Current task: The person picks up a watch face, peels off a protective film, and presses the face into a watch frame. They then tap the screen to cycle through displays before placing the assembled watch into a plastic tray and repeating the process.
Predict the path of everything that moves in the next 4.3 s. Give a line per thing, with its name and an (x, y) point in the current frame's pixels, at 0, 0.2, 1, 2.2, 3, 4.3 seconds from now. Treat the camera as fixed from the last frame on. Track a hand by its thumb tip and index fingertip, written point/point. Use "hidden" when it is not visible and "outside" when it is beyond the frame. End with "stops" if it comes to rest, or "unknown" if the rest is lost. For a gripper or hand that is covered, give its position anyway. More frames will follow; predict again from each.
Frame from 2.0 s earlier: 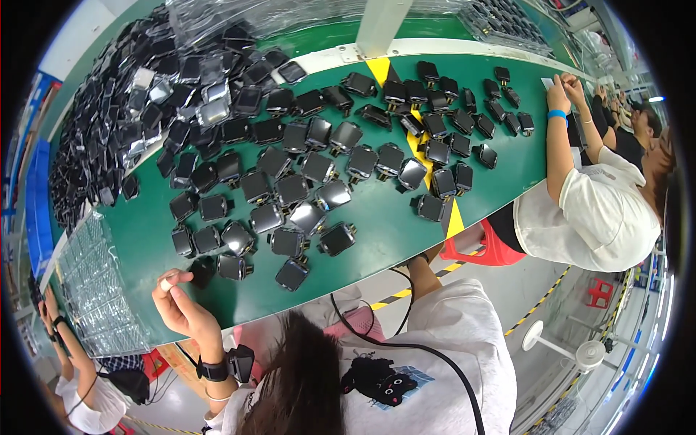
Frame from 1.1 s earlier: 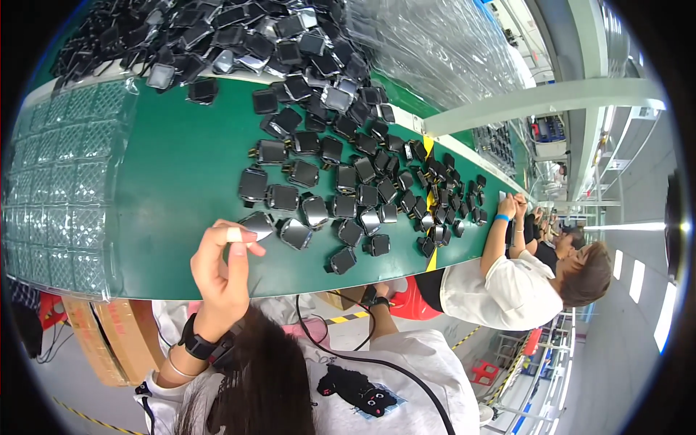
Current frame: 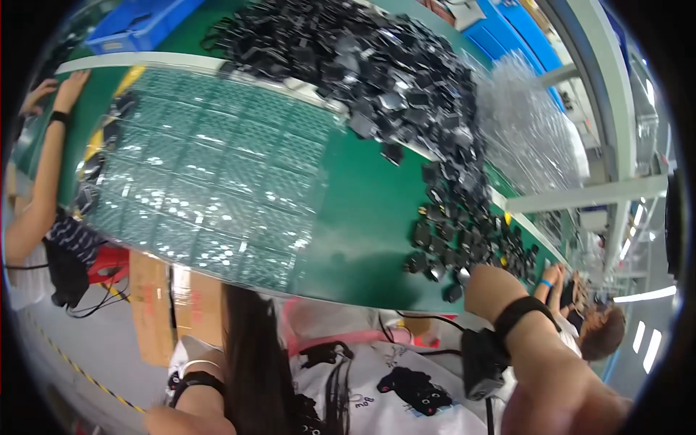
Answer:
bunch of black watch frames: hidden hidden (287, 40) (346, 67) (364, 147) (356, 161)
right hand: (524, 427)/outside (548, 428)/outside (249, 77)/(248, 38) (335, 62)/(347, 50) (376, 136)/(375, 117) (302, 62)/(302, 48)

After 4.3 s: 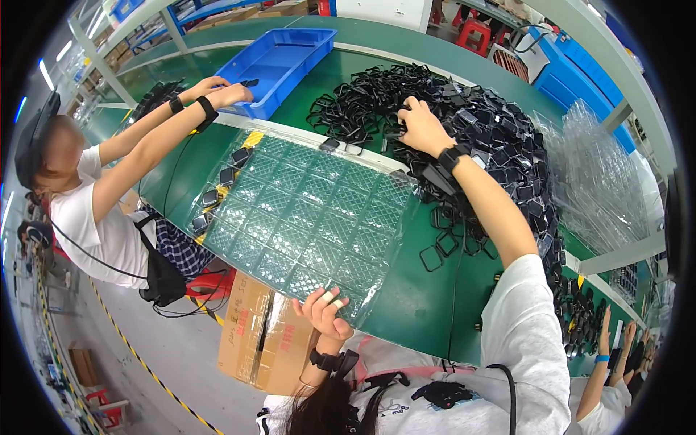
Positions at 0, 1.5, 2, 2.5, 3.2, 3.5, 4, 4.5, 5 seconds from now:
black smartwatch body: (486, 323) (486, 323) (486, 323) (486, 323) (486, 323) (486, 323) (482, 321) (449, 309) (438, 306)
left hand: (339, 316)/(345, 302) (337, 317)/(344, 309) (336, 316)/(340, 309) (333, 311)/(338, 302) (312, 307)/(314, 294) (359, 311)/(360, 301) (474, 329)/(485, 307) (449, 324)/(459, 291) (430, 316)/(445, 290)
right hand: (403, 135)/(402, 121) (377, 162)/(364, 140) (396, 132)/(388, 124) (463, 199)/(458, 174) (476, 363)/(479, 350) (481, 346)/(488, 335) (491, 342)/(497, 334) (451, 325)/(460, 304) (449, 311)/(452, 293)

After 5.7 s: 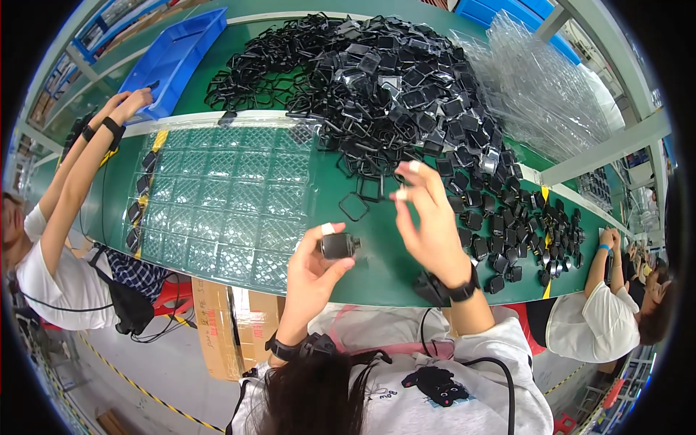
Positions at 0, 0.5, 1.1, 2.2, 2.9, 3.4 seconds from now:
black smartwatch body: (338, 246) (388, 255) (409, 267) (388, 240) (390, 205) (390, 216)
dark glass watch face cover: hidden hidden hidden (435, 166) (413, 237) (416, 246)
left hand: (348, 262)/(339, 222) (377, 266)/(378, 232) (392, 274)/(397, 249) (374, 248)/(371, 225) (386, 232)/(368, 185) (393, 244)/(356, 190)
right hand: (399, 206)/(396, 188) (406, 263)/(395, 247) (420, 262)/(421, 249) (427, 176)/(420, 141) (421, 235)/(415, 242) (411, 258)/(422, 259)

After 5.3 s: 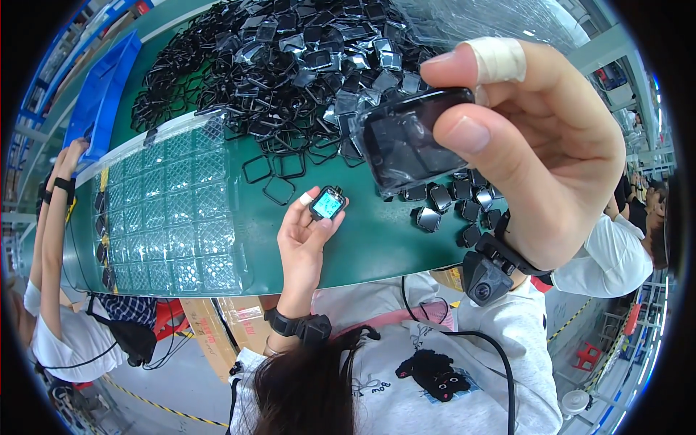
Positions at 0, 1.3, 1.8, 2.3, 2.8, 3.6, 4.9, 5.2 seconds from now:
black smartwatch body: hidden hidden (321, 217) (342, 234) (347, 239) (348, 243) (338, 239) (340, 239)
dark glass watch face cover: (413, 139) (383, 138) (368, 218) (345, 249) (364, 243) (349, 245) (339, 240) (340, 240)
right hand: (461, 126)/(450, 64) (434, 157)/(418, 104) (380, 221)/(380, 191) (358, 242)/(359, 226) (382, 234)/(374, 213) unknown

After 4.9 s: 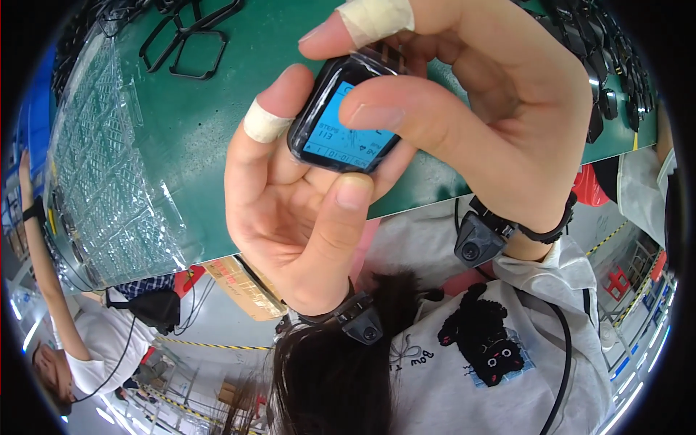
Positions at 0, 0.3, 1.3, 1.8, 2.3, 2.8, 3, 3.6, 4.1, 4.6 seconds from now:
black smartwatch body: (346, 115) (346, 115) (343, 118) (343, 119) (340, 130) (379, 153) (364, 166) (379, 155) (378, 162) (307, 159)
dark glass watch face cover: (348, 117) (347, 117) (344, 120) (344, 121) (342, 132) (380, 156) (366, 169) (379, 158) (379, 165) (307, 162)
left hand: (364, 189)/(271, 73) (361, 191)/(271, 75) (333, 178)/(269, 76) (331, 179)/(272, 77) (354, 160)/(261, 94) (345, 158)/(315, 140) (354, 159)/(298, 142) (398, 216)/(323, 144) (393, 230)/(319, 162) (294, 164)/(186, 151)

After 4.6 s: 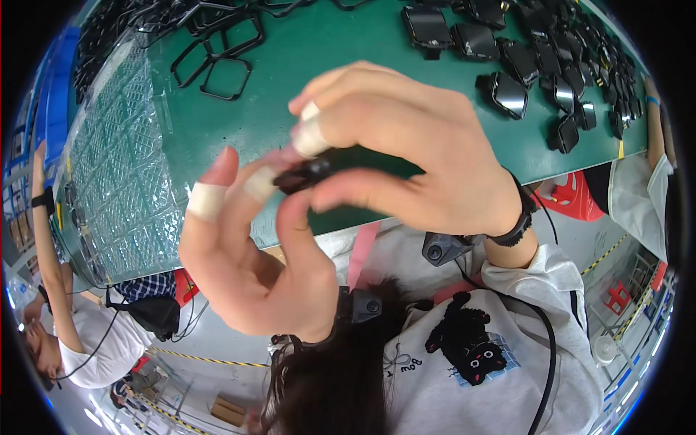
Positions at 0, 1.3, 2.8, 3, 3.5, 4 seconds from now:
black smartwatch body: (304, 174) (350, 168) (156, 125) (185, 89) (162, 150) (162, 150)
dark glass watch face cover: (304, 176) (350, 171) (156, 125) (185, 89) (162, 150) (162, 150)
black smartwatch body: hidden hidden outside outside (313, 113) (261, 108)
left hand: (294, 176)/(213, 160) (331, 191)/(246, 185) (154, 152)/(186, 98) (192, 113)/(226, 68) (315, 146)/(290, 73) (233, 141)/(234, 69)
right hand: (330, 171)/(320, 134) (356, 180)/(339, 131) outside outside (295, 76)/(266, 53) outside

